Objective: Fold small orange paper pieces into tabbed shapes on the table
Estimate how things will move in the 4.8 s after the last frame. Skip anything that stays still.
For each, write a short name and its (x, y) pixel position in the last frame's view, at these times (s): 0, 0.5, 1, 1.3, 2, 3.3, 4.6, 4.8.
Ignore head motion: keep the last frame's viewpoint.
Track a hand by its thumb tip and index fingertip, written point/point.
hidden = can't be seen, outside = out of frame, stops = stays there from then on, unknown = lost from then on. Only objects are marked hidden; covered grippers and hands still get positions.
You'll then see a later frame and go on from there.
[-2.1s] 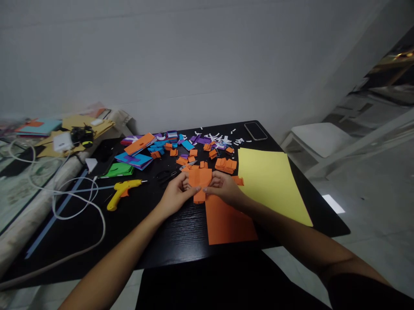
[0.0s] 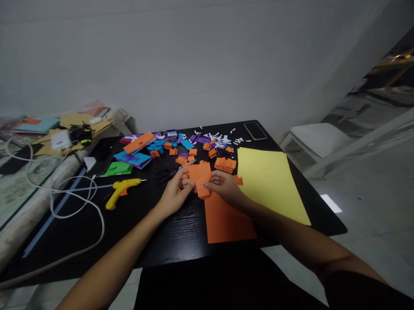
folded orange paper with tabs: (201, 179) (199, 192) (195, 182) (196, 189) (198, 191) (200, 184) (198, 189) (197, 189)
left hand: (198, 183)/(196, 171) (198, 189)/(198, 187) (202, 188)/(202, 182) (200, 186)/(198, 183) (194, 184)/(197, 186) (187, 170)/(189, 172) (197, 185)/(199, 185) (196, 186)/(199, 186)
right hand: (202, 186)/(205, 179) (205, 186)/(204, 186) (204, 184)/(204, 183) (202, 188)/(203, 188) (203, 186)/(204, 184) (203, 184)/(204, 177) (201, 188)/(202, 183) (199, 188)/(201, 187)

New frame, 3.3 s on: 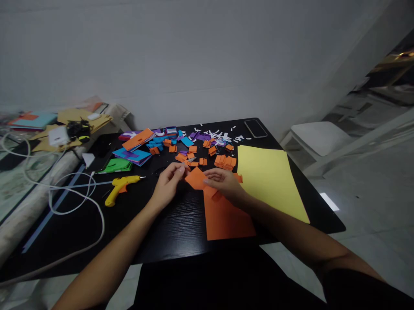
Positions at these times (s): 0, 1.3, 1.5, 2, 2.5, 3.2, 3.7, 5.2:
folded orange paper with tabs: (200, 182) (197, 187) (197, 187) (200, 190) (199, 181) (200, 183) (199, 189) (200, 187)
left hand: (186, 168)/(188, 169) (196, 183)/(198, 183) (195, 184)/(199, 184) (199, 186)/(198, 189) (197, 179)/(195, 182) (200, 183)/(194, 187) (196, 184)/(198, 184) (195, 184)/(197, 185)
right hand: (202, 182)/(203, 175) (201, 185)/(201, 181) (199, 185)/(200, 184) (199, 185)/(201, 184) (201, 185)/(202, 181) (201, 185)/(205, 182) (202, 185)/(203, 182) (201, 184)/(205, 178)

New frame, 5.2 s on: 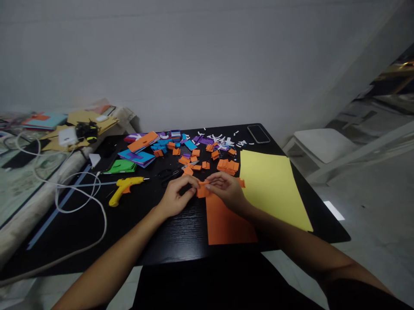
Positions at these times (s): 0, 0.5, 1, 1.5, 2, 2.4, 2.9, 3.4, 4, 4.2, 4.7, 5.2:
left hand: (197, 187)/(199, 188) (201, 186)/(202, 185) (203, 187)/(202, 186) (203, 187)/(202, 185) (203, 186)/(203, 186) (201, 185)/(202, 186) (201, 185)/(203, 186) (201, 185)/(202, 187) (200, 184)/(201, 186) (199, 184)/(200, 186) (195, 176)/(195, 179) (196, 176)/(196, 179)

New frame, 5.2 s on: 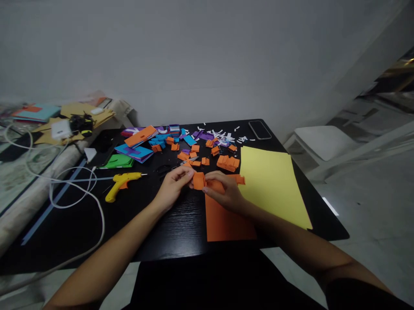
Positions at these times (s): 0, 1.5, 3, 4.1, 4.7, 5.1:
left hand: (195, 172)/(195, 175) (204, 185)/(200, 178) (201, 182)/(196, 175) (199, 182)/(199, 178) (204, 185)/(200, 185) (201, 180)/(197, 184)
right hand: (203, 190)/(204, 182) (211, 180)/(208, 179) (203, 183)/(205, 175) (204, 180)/(210, 183) (203, 183)/(206, 182) (202, 185)/(204, 181)

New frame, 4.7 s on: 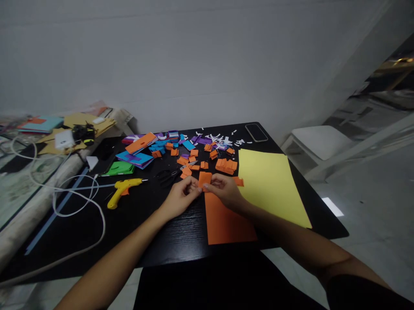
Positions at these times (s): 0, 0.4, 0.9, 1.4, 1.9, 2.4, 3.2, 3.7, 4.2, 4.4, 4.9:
folded orange paper with tabs: (204, 181) (201, 180) (197, 182) (197, 183) (199, 184) (200, 184) (200, 185) (203, 178) (210, 167) stops
black-handled scissors: (168, 177) (168, 177) (168, 177) (168, 177) (168, 177) (168, 177) (168, 177) (171, 176) (173, 176) (179, 178) (180, 171)
left hand: (204, 188)/(200, 189) (201, 183)/(197, 188) (204, 187)/(201, 187) (202, 184)/(199, 186) (201, 185)/(199, 188) (199, 183)/(198, 184) (198, 183)/(198, 182) (184, 175)/(186, 176) (172, 180)/(171, 176) (179, 183)/(176, 183) (183, 174)/(178, 173)
right hand: (203, 186)/(205, 185) (201, 188)/(204, 184) (201, 188)/(205, 182) (202, 188)/(205, 183) (203, 186)/(206, 182) (204, 183)/(206, 182) (204, 184)/(206, 183) (207, 179)/(210, 176) (212, 169)/(217, 166) stops

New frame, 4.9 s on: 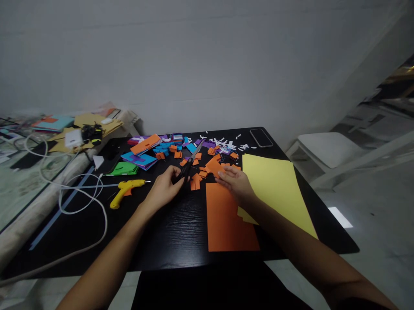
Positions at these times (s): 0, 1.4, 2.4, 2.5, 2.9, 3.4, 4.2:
black-handled scissors: (183, 174) (198, 183) (197, 184) (197, 184) (197, 183) stops
left hand: (185, 177)/(181, 175) (192, 191)/(186, 192) (187, 190)/(185, 189) (188, 189)/(185, 189) (188, 190)/(185, 191) (189, 190)/(185, 191) (192, 191)/(185, 195)

